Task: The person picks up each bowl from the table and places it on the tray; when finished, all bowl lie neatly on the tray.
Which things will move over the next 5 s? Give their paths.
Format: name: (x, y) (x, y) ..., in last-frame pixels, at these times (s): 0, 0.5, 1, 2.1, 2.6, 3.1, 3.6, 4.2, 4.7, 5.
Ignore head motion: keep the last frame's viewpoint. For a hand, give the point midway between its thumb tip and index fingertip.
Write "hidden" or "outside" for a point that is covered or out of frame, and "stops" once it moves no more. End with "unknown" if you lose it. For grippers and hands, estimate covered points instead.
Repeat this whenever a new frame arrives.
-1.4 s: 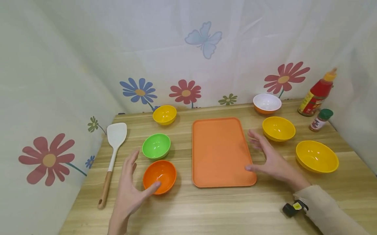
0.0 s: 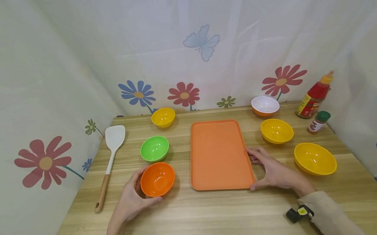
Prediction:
orange bowl: (157, 180) (156, 175) (161, 155) (199, 121) (214, 113) (225, 113) (229, 120) stops
left hand: (153, 180) (152, 174) (157, 155) (194, 121) (208, 114) (218, 114) (223, 119) (223, 120) (221, 113) (217, 108)

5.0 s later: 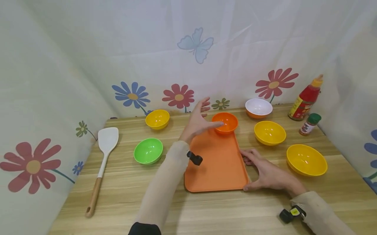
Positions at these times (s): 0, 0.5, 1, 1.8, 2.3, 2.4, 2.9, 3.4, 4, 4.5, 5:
green bowl: (148, 151) (148, 151) (148, 151) (148, 151) (148, 151) (148, 151) (148, 151) (148, 151) (150, 147) (164, 133) (180, 120)
left hand: (212, 109) (204, 99) (182, 95) (144, 116) (140, 137) (141, 140) (144, 148) (145, 150) (147, 146) (160, 133) (176, 120)

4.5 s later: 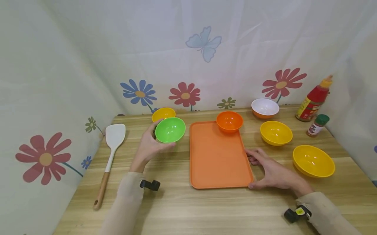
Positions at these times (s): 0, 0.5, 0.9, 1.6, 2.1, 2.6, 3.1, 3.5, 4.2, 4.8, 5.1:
green bowl: (170, 131) (187, 118) (192, 113) (199, 115) (202, 121) stops
left hand: (166, 131) (182, 118) (188, 114) (194, 116) (198, 121) (199, 123) (195, 120) (186, 115) (161, 112) (158, 115) (160, 116)

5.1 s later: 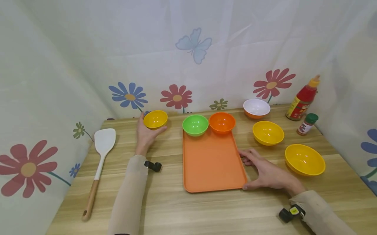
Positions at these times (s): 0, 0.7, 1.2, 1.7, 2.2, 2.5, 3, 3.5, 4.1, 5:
small yellow bowl: (156, 119) (156, 119) (159, 118) (159, 115) (165, 118) (173, 125) (182, 132) (190, 141) (194, 147) (195, 148)
left hand: (152, 119) (152, 120) (153, 119) (154, 116) (160, 119) (167, 125) (176, 133) (184, 141) (188, 146) (188, 147)

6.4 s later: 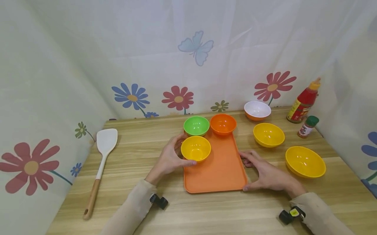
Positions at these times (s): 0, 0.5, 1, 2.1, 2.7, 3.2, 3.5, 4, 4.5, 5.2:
left hand: (187, 145) (178, 152) (185, 167) (187, 171) stops
right hand: (235, 168) (235, 168) (235, 168) (235, 168) (235, 168) (242, 157) (259, 147) (293, 143) (302, 156) (297, 156)

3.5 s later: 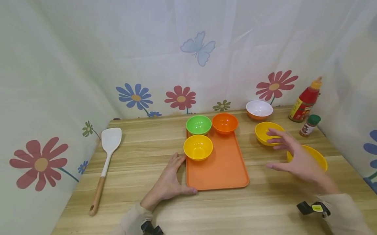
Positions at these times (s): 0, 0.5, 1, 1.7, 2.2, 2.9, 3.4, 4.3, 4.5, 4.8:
yellow bowl: (310, 157) (310, 157) (307, 160) (304, 159) (288, 144) (243, 137) (231, 142) (229, 146) stops
right hand: (260, 145) (294, 142) (303, 154) (298, 155) (282, 142) (240, 136) (229, 142) (227, 143) (231, 138) (239, 130)

